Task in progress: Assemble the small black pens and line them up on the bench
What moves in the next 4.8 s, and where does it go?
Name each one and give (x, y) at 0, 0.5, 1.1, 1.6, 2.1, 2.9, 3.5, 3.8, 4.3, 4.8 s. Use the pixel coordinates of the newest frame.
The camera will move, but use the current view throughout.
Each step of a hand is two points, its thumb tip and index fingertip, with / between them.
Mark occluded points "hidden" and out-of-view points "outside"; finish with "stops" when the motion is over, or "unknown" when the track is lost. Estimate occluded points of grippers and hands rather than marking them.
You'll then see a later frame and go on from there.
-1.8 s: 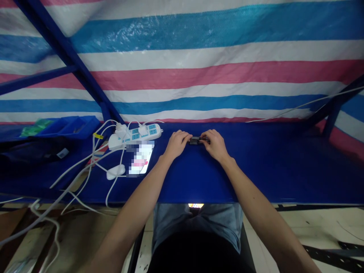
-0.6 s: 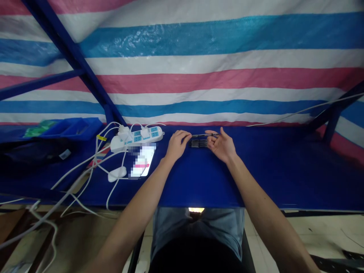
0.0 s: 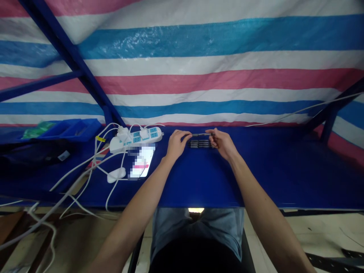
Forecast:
left hand: (192, 135)/(193, 135) (192, 137)/(194, 137) (199, 149)/(201, 139) (200, 150)/(201, 139) (199, 146)/(201, 137) (196, 139)/(194, 140) (193, 137)/(192, 143) (195, 139)/(194, 140) (194, 137)/(189, 148) (190, 136)/(189, 143)
right hand: (215, 127)/(207, 133) (210, 134)/(210, 137) (203, 148)/(200, 138) (201, 149)/(202, 146) (202, 145)/(202, 146) (205, 141)/(199, 139) (202, 142)/(199, 141) (203, 142)/(199, 141) (205, 140)/(201, 140) (207, 139)/(202, 138)

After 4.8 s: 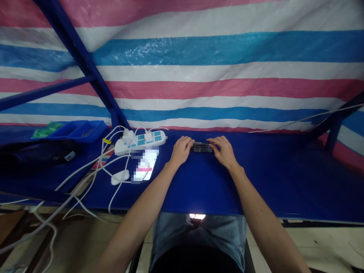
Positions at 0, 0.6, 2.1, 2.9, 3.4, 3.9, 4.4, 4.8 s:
left hand: (194, 139)/(193, 146) (198, 144)/(195, 151) (198, 145)/(199, 147) (195, 141)/(196, 140) (194, 142)/(195, 140) (193, 142)/(195, 140) (193, 141)/(194, 137) (193, 139)/(195, 140)
right hand: (210, 143)/(206, 142) (207, 146)/(205, 147) (206, 147)/(204, 147) (221, 131)/(215, 140) (223, 131)/(212, 141) (221, 130)/(212, 140) (214, 135)/(212, 135) (213, 137)/(214, 140)

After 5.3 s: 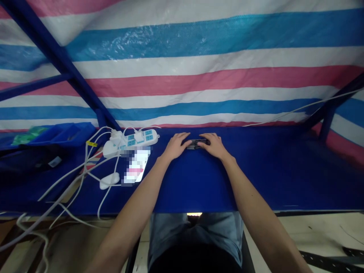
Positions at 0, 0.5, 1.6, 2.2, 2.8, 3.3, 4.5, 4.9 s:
left hand: (191, 142)/(191, 135) (194, 150)/(195, 140) (189, 141)/(186, 151) (187, 140)/(186, 148) (189, 142)/(189, 143) (186, 139)/(186, 145) (191, 143)/(192, 143) (189, 142)/(191, 145)
right hand: (199, 142)/(199, 136) (199, 152)/(198, 141) (199, 145)/(196, 146) (199, 145)/(197, 145) (200, 144)/(196, 144) (199, 145)/(195, 144) (199, 145)/(195, 146) (200, 145)/(198, 145)

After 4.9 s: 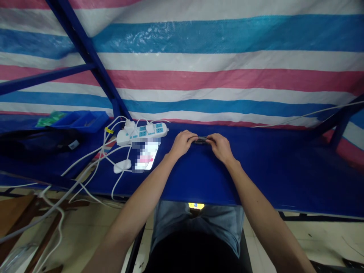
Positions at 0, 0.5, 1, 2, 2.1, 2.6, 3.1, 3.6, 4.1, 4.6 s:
left hand: (197, 137)/(199, 140) (199, 140)/(200, 141) (196, 134)/(197, 135) (196, 132)/(198, 131) (196, 133)/(198, 133) (202, 141)/(203, 130) (203, 144)/(204, 136) (201, 141)/(202, 137) (199, 137)/(195, 146) (197, 137)/(196, 139)
right hand: (207, 140)/(205, 141) (207, 141)/(205, 142) (227, 124)/(213, 132) (216, 129)/(216, 130) (216, 131)/(216, 132) (207, 143)/(207, 132) (207, 145)/(206, 141) (209, 140)/(207, 141) (206, 141)/(202, 143) (206, 140)/(202, 138)

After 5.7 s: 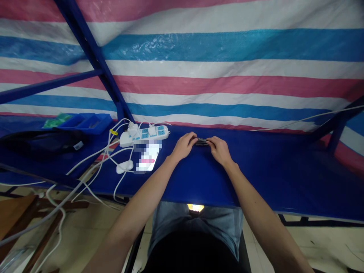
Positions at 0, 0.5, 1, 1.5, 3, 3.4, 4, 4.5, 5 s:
left hand: (198, 138)/(197, 141) (192, 133)/(191, 142) (199, 141)/(198, 144) (198, 140)/(198, 145) (198, 141)/(199, 142) (197, 138)/(198, 140) (197, 139)/(197, 138) (194, 136)/(199, 137) (205, 145)/(206, 137)
right hand: (207, 142)/(204, 142) (212, 140)/(209, 141) (207, 144)/(204, 144) (208, 143)/(206, 143) (205, 141)/(207, 143) (226, 128)/(212, 138) (218, 132)/(212, 135) (215, 134)/(215, 135) (205, 145)/(204, 139)

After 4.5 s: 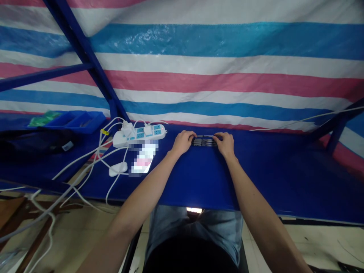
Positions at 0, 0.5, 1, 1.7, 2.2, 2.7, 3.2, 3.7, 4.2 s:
left hand: (192, 135)/(197, 136) (203, 145)/(204, 137) (203, 149)/(205, 139) (199, 141)/(200, 142) (198, 140)/(194, 149) (197, 140)/(198, 140) (195, 138)/(194, 143) (195, 137)/(193, 143) (195, 135)/(190, 146)
right hand: (214, 133)/(214, 135) (203, 145)/(202, 139) (203, 148)/(203, 142) (206, 143)/(204, 144) stops

